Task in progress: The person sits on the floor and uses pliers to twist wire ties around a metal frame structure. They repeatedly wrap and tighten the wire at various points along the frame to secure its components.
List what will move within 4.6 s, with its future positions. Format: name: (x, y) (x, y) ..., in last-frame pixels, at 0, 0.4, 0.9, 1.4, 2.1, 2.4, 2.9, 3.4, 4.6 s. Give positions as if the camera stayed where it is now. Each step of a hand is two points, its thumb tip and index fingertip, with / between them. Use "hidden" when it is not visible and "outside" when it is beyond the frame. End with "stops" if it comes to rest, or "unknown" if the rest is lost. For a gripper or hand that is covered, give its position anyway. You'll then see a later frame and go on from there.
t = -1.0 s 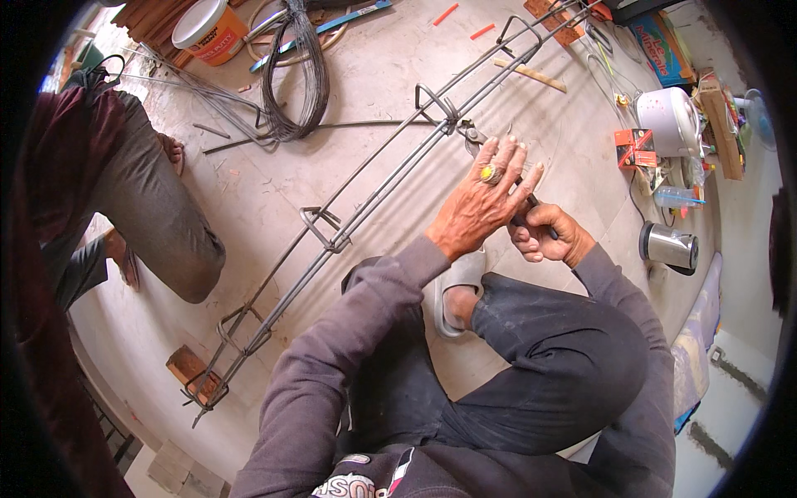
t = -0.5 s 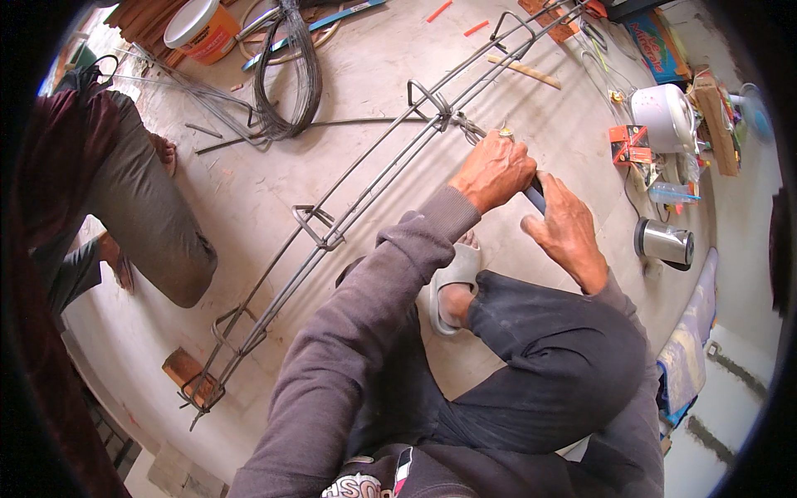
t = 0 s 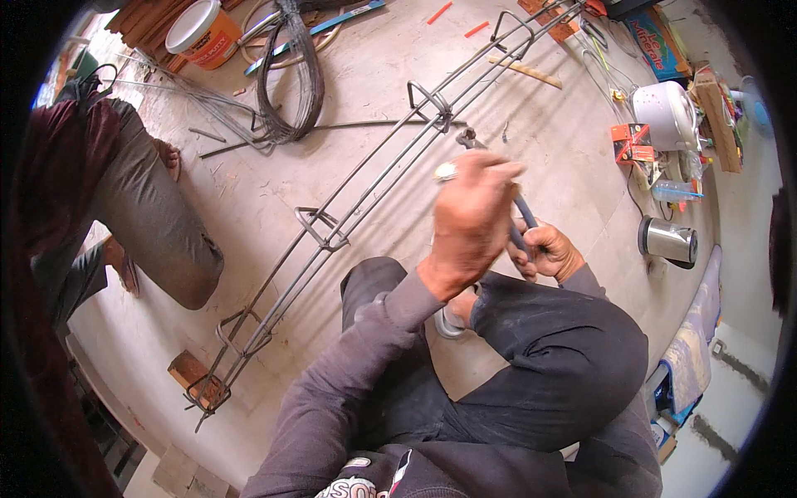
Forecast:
blue-handled pincer pliers: (508, 193) (488, 203) (482, 213) (541, 184) (541, 196) stops
short bent tie wire: hidden hidden hidden (445, 187) (486, 198) (514, 193) (504, 210) (503, 219) (610, 226)
left hand: (508, 194)/(513, 165) (493, 213)/(471, 208) (472, 202)/(481, 213) (457, 207)/(458, 220) (485, 220)/(474, 227) (464, 237)/(455, 226) (428, 95)/(427, 125) (446, 89)/(437, 107) (347, 242)/(318, 241)
right hand: (531, 235)/(500, 234) (511, 265)/(485, 241) (509, 276)/(487, 224) (536, 226)/(542, 193) (487, 208)/(468, 199) (503, 195)/(492, 195) (500, 216)/(491, 219) (498, 230)/(487, 230) (619, 254)/(623, 250)

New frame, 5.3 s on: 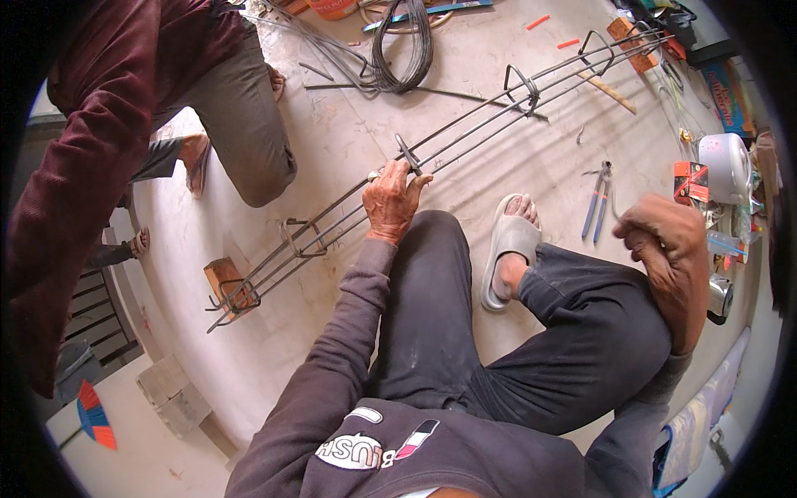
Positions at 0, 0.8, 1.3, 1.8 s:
short bent tie wire: (616, 214) (585, 234) (593, 264) (569, 259)
left hand: (435, 175)/(411, 174) (407, 206)/(404, 191) (364, 294)/(357, 271) (366, 303)/(358, 276)
right hand: (631, 235)/(634, 230) (592, 252)/(620, 249) (589, 266)/(617, 278) (599, 270)/(612, 268)

